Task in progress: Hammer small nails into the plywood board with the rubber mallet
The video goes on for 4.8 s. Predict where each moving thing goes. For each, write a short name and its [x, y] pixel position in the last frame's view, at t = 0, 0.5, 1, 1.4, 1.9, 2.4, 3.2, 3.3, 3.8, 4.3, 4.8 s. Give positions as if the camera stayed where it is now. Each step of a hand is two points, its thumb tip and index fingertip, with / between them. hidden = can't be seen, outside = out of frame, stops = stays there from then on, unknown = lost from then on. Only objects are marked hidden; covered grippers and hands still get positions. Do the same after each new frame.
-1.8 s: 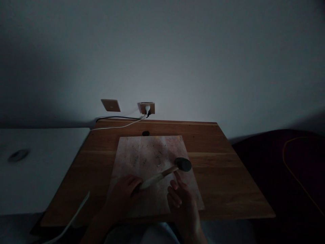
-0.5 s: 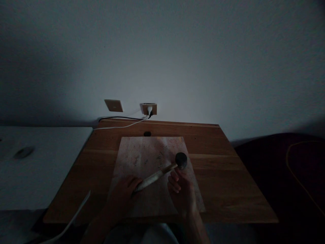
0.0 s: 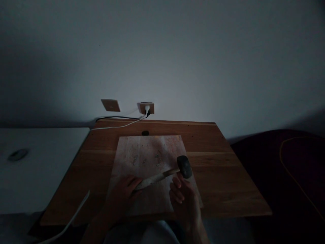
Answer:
rubber mallet with black head and wooden handle: [164, 175] [164, 177] [163, 175] [158, 169] [160, 170] [161, 171] stops
left hand: [135, 189]/[142, 181] [136, 189]/[142, 181] [135, 190]/[142, 180] [134, 189]/[141, 180] [136, 190]/[141, 181] [138, 194]/[142, 185] [134, 195]/[138, 190] [134, 195]/[137, 190] [133, 195]/[140, 189] [129, 200]/[140, 193] [132, 200]/[141, 191]
right hand: [181, 180]/[183, 185] [182, 183]/[183, 187] [181, 180]/[182, 180] [180, 175]/[180, 172] [179, 174]/[179, 173] [172, 174]/[171, 168] [171, 178]/[171, 173] [170, 178]/[170, 175] [161, 167]/[157, 167] [160, 160]/[153, 163] [158, 163]/[156, 166]

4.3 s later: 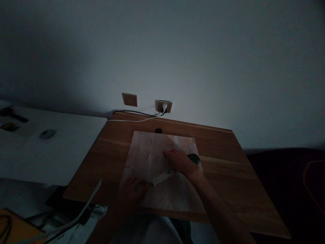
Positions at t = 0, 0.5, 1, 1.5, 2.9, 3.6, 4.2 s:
left hand: [140, 191]/[151, 186] [143, 191]/[152, 185] [168, 179]/[168, 172] [167, 174]/[170, 170] [164, 176]/[169, 171] stops
right hand: [172, 158]/[165, 160] [173, 161]/[170, 163] [181, 175]/[178, 173] [176, 175]/[173, 174] [175, 175]/[173, 174] [175, 176]/[171, 177] [174, 176]/[170, 180]

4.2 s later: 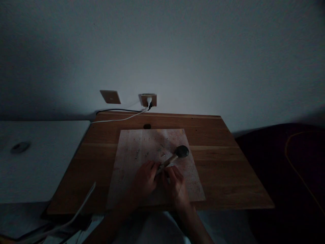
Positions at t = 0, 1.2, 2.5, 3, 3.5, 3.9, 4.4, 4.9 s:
rubber mallet with black head and wooden handle: [164, 166] [165, 166] [164, 164] [164, 164] [171, 169] [172, 172] stops
left hand: [155, 173]/[161, 166] [157, 171]/[160, 165] [156, 171]/[159, 165] [156, 166]/[159, 166] [156, 153]/[163, 145] [154, 159]/[162, 155] [142, 158]/[145, 152] [140, 158]/[143, 152]
right hand: [164, 172]/[160, 176] [168, 164]/[164, 160] [167, 166]/[162, 159] [166, 162]/[162, 157] [171, 166]/[167, 161] [170, 170]/[168, 162] stops

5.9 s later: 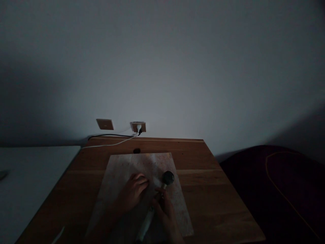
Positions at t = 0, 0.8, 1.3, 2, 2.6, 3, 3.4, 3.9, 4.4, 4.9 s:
bunch of small nails: [135, 183] [135, 183] [135, 183] [135, 183] hidden hidden hidden [129, 180] [126, 179] [125, 181]
left hand: [145, 187]/[152, 188] [129, 190]/[133, 178] [120, 190]/[126, 179] [118, 195]/[125, 185] [133, 192]/[146, 181] [137, 191]/[147, 185] [136, 190]/[145, 185] [127, 183]/[133, 181] [123, 183]/[130, 179] [123, 183]/[130, 178]

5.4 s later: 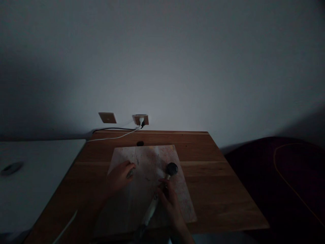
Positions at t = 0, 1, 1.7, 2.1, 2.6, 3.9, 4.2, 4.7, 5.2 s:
rubber mallet with black head and wooden handle: [158, 192] [172, 201] [186, 206] [186, 203] [180, 203] [176, 201] stops
small metal nail: hidden [157, 170] [164, 153] stops
left hand: [130, 176]/[136, 171] [153, 175]/[159, 170] [163, 155]/[165, 155] [162, 155]/[164, 155] [163, 155]/[165, 154] stops
right hand: [159, 188]/[159, 181] [169, 191]/[175, 177] [185, 191]/[181, 183] [183, 192]/[187, 176] [175, 194]/[181, 179] [173, 201]/[174, 188] stops

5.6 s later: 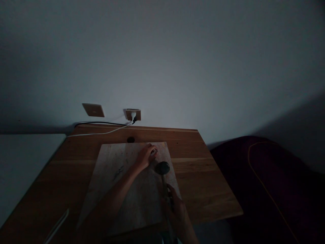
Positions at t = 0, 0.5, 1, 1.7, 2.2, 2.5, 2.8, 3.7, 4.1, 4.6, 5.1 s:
rubber mallet with black head and wooden handle: [167, 199] [167, 199] [167, 199] [166, 200] [166, 200] [166, 199] [166, 200] [173, 180] [170, 176] stops
left hand: [156, 153]/[157, 152] [156, 153]/[157, 152] [156, 153]/[157, 151] [156, 153]/[157, 152] [157, 153]/[157, 152] [156, 152]/[159, 152] [157, 152]/[158, 152] [158, 152]/[158, 152] [157, 152]/[158, 152] [159, 155]/[158, 145] [158, 152]/[157, 152]
right hand: [163, 197]/[163, 184] [164, 197]/[163, 184] [163, 197]/[163, 185] [163, 197]/[163, 185] [163, 197]/[162, 185] [163, 198]/[163, 185] [163, 197]/[162, 185] [166, 173]/[165, 173] [164, 167]/[163, 168] stops

